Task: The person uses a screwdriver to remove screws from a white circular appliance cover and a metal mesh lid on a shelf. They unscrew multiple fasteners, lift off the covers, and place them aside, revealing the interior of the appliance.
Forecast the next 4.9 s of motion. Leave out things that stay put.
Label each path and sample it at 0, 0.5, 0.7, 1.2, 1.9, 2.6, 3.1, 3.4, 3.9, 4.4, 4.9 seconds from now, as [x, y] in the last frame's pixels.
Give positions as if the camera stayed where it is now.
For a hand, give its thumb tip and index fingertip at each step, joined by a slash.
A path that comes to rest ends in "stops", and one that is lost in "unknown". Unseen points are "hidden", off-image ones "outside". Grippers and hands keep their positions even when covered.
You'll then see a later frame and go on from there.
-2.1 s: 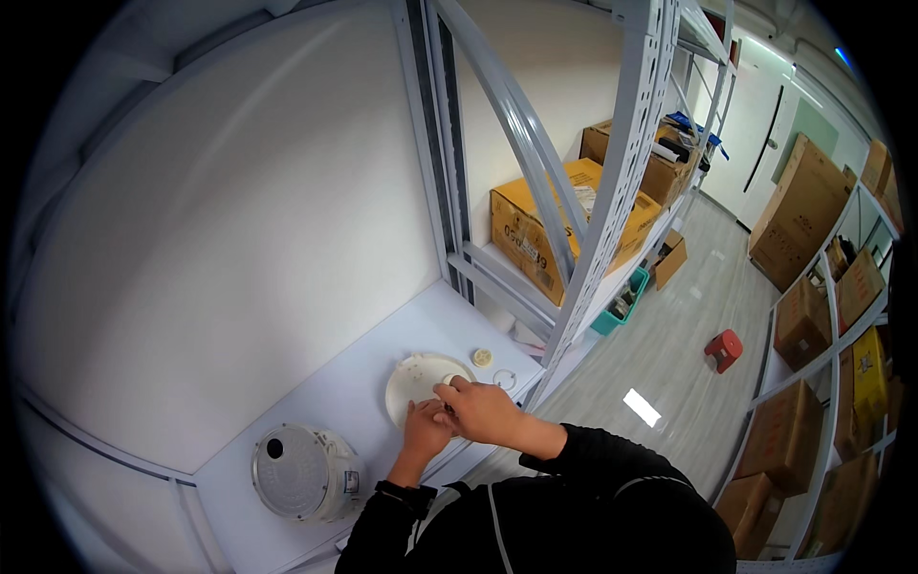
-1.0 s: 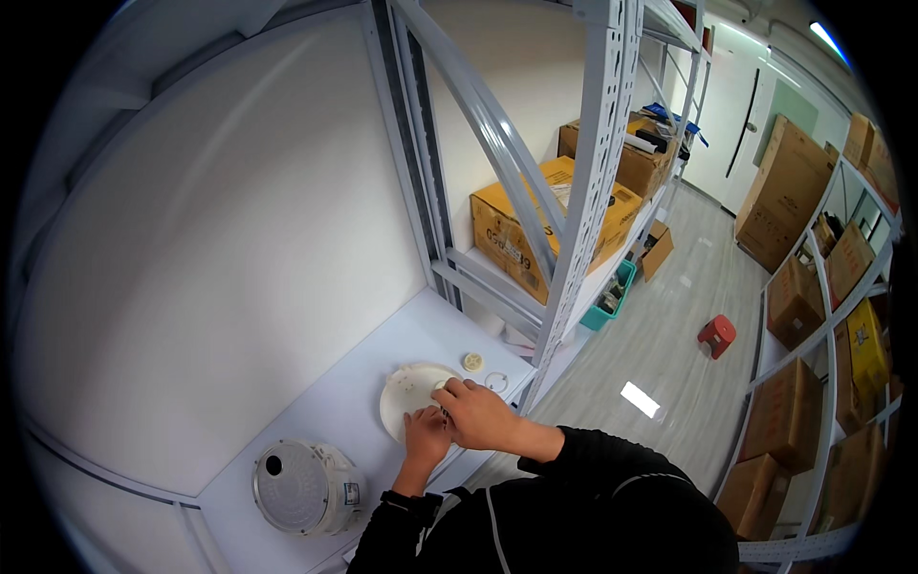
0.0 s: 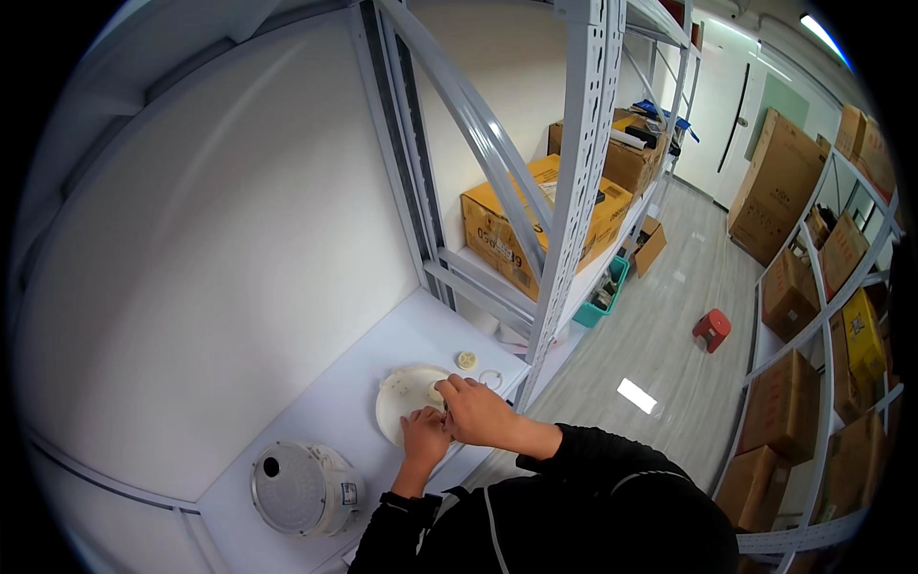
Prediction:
left hand: [449, 421]/[444, 424] [451, 423]/[445, 426] [456, 426]/[448, 425] [457, 427]/[450, 422] [454, 425]/[446, 422] [455, 420]/[442, 408] stops

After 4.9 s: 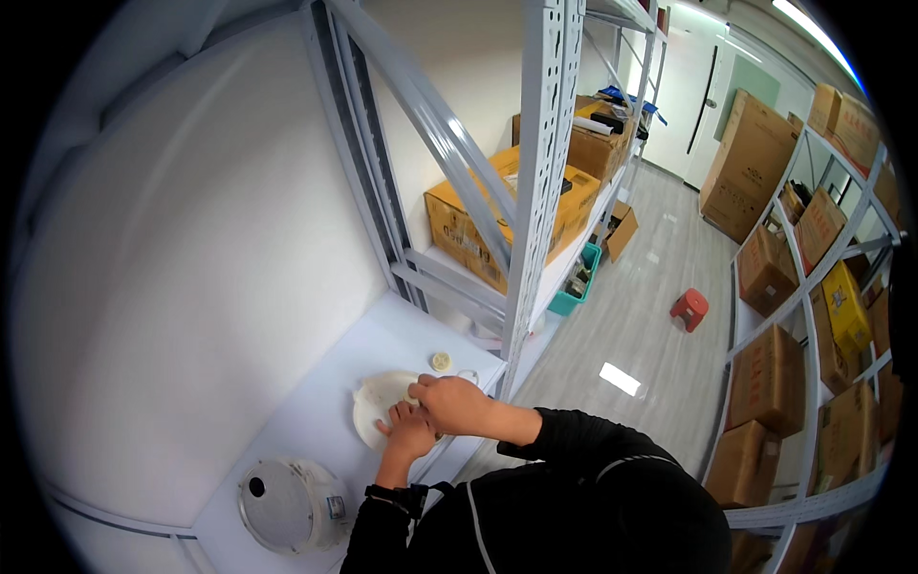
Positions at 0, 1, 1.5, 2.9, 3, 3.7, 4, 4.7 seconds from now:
red and black screwdriver with white cap: [422, 406] [426, 404] [428, 394] [432, 374] [432, 375] [435, 380] [443, 372] [516, 344]
left hand: [438, 426]/[420, 407] [437, 420]/[429, 403] [433, 425]/[422, 413] [429, 429]/[423, 431] [428, 431]/[423, 431] [428, 423]/[422, 424] [420, 417]/[414, 417] [466, 389]/[466, 387]
right hand: [422, 413]/[420, 396] [428, 416]/[416, 397] [430, 402]/[418, 378] [430, 384]/[426, 360] [429, 385]/[426, 361] [436, 388]/[431, 363] [443, 380]/[442, 355] [518, 351]/[522, 325]

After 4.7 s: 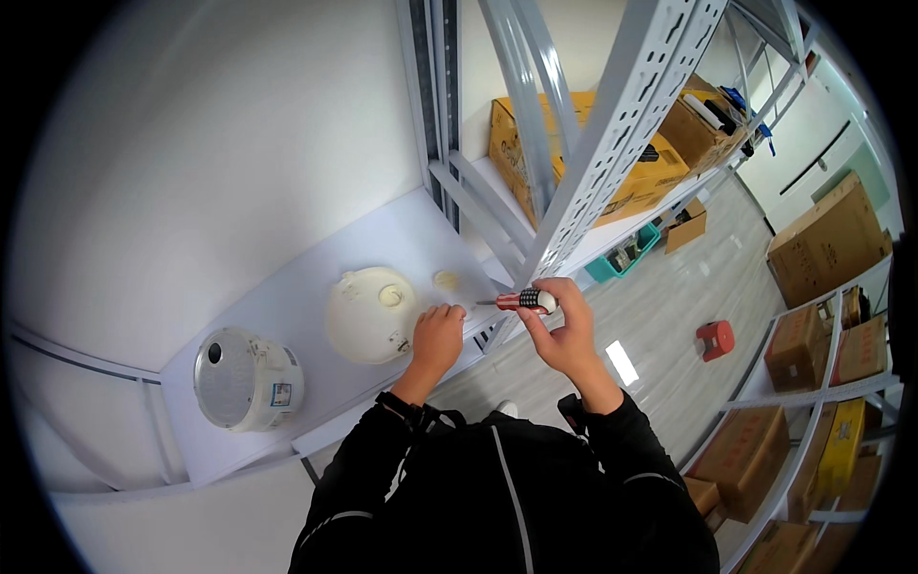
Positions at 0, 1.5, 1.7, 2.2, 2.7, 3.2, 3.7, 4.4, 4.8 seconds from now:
red and black screwdriver with white cap: [522, 301] [420, 316] [408, 319] [396, 324] [391, 328] [393, 328] [401, 329] [386, 337] [389, 335]
left hand: [459, 320]/[460, 318] [405, 365]/[405, 330] [409, 361]/[405, 327] [408, 362]/[403, 331] [411, 363]/[405, 331] [411, 363]/[406, 333] [412, 362]/[409, 333] [416, 355]/[410, 327] [415, 353]/[406, 333]
right hand: [521, 310]/[536, 284] [421, 322]/[428, 291] [408, 328]/[416, 298] [398, 331]/[405, 304] [390, 333]/[392, 308] [395, 333]/[397, 310] [409, 337]/[411, 316] [374, 337]/[382, 314] [387, 337]/[386, 315]

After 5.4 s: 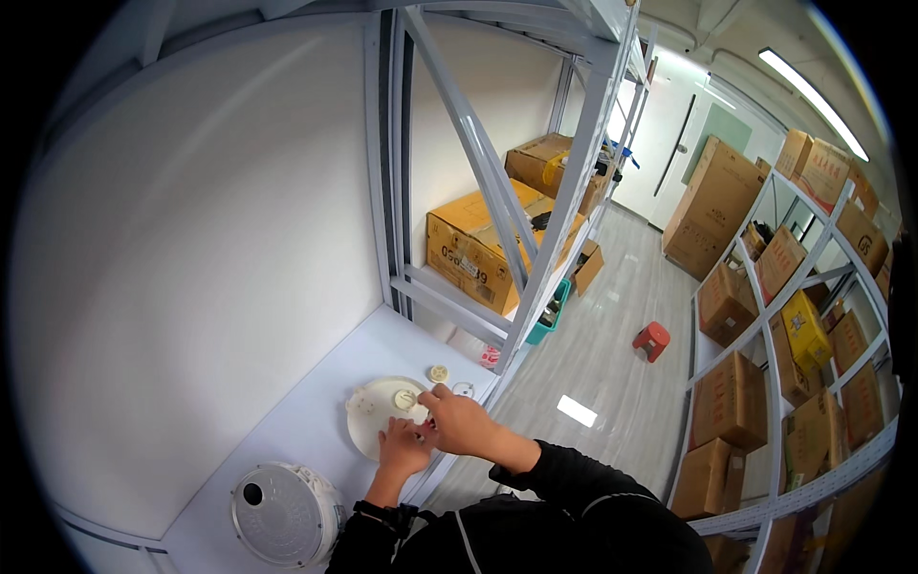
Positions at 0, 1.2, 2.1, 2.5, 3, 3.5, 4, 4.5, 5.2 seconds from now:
red and black screwdriver with white cap: [432, 422] [451, 387] [526, 349] [529, 345] [521, 348] [502, 362] [468, 382] [484, 391] [490, 367]
white round plastic cover: [389, 419] [395, 420] [395, 420] [395, 420] [395, 420] [387, 424] [394, 387] [428, 370] [442, 358]
curved white plastic handle: hidden hidden hidden hidden hidden hidden [412, 367] [438, 338] [452, 333]
left hand: [430, 440]/[422, 432] [419, 434]/[414, 431] [460, 396]/[459, 396] [456, 393]/[454, 388] [441, 436]/[414, 414] [419, 454]/[404, 430] [417, 425]/[403, 419] [475, 409]/[445, 388] [479, 420]/[458, 393]
right hand: [429, 425]/[426, 402] [451, 384]/[457, 361] [524, 348]/[529, 326] [525, 352]/[526, 325] [516, 359]/[512, 331] [498, 366]/[490, 353] [450, 392]/[439, 373] [460, 399]/[437, 381] [471, 385]/[456, 362]

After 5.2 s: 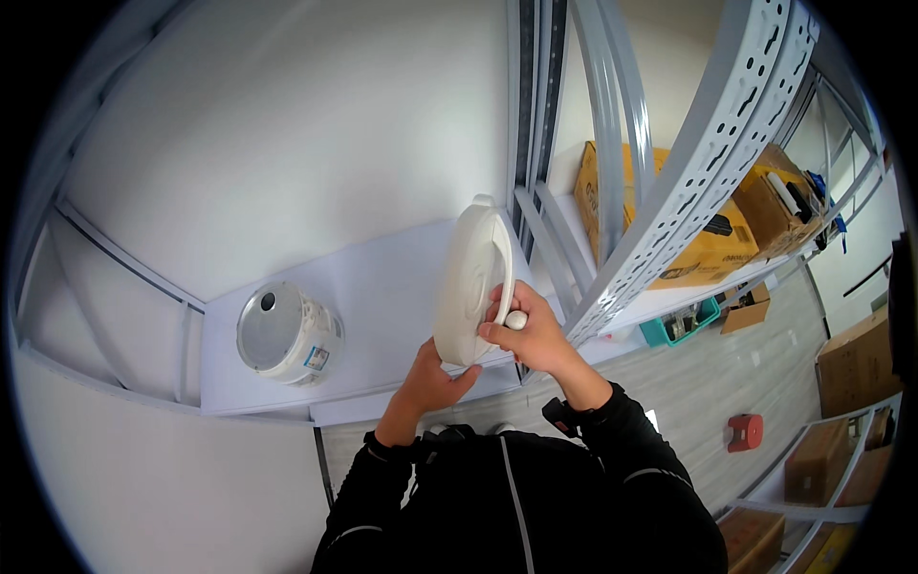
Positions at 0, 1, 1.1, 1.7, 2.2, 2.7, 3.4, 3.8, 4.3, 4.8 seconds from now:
red and black screwdriver with white cap: [516, 327] [503, 334] [503, 334] [528, 334] [481, 357] [470, 352] [498, 341] [501, 344] [487, 349] [484, 326]
white round plastic cover: [468, 284] [455, 316] [456, 315] [411, 287] [412, 336] [413, 318] [426, 309] stops
curved white plastic handle: [506, 268] [489, 291] [490, 290] [509, 311] [484, 308] [479, 302] [477, 286] [475, 286] [475, 295] [475, 295]
left hand: [476, 369]/[475, 329] [462, 332]/[439, 339] [462, 332]/[439, 339] [412, 315]/[397, 314] [414, 370]/[418, 357] [421, 361]/[416, 359] [413, 356]/[418, 357] [414, 352]/[411, 356] [424, 338]/[420, 339] [443, 329]/[440, 324]
right hand: [481, 330]/[488, 299] [467, 322]/[470, 318] [468, 321]/[472, 317] [496, 326]/[502, 320] [462, 372]/[471, 350] [464, 361]/[465, 344] [482, 340]/[474, 340] [480, 342]/[474, 341] [472, 353]/[468, 347] [481, 340]/[464, 291]

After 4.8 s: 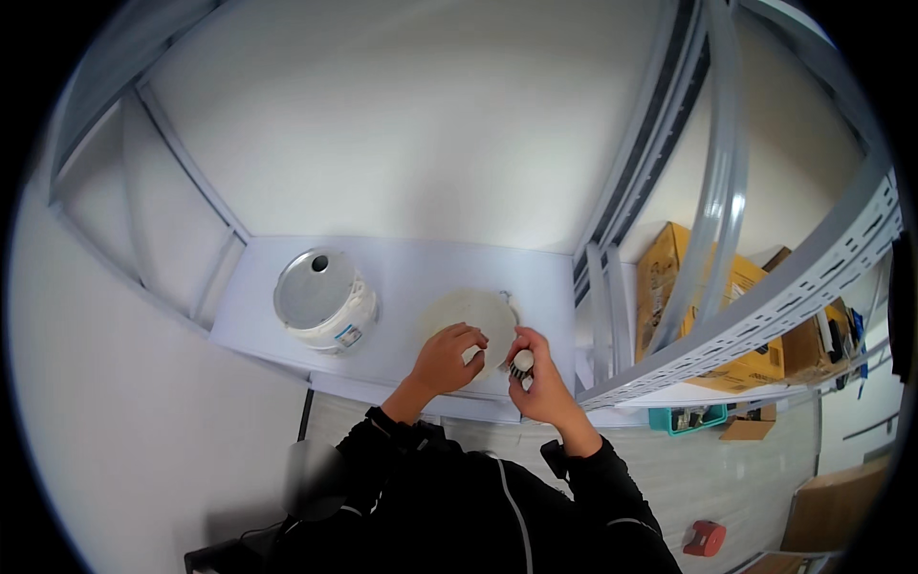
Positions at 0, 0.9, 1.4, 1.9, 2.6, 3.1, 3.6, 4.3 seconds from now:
red and black screwdriver with white cap: [521, 367] [364, 310] [322, 303] [320, 296] [295, 288] stops
left hand: [479, 355]/[478, 349] [337, 330]/[332, 314] [336, 330]/[334, 324] [337, 332]/[335, 326] [331, 333]/[329, 321] [330, 333]/[329, 321] [330, 332]/[331, 321] [336, 332]/[340, 317]
right hand: [512, 378]/[515, 329] [354, 315]/[381, 278] [313, 313]/[337, 275] [313, 305]/[332, 262] [294, 298]/[300, 261] [303, 291]/[294, 259] [294, 293]/[299, 257] [289, 292]/[292, 259]

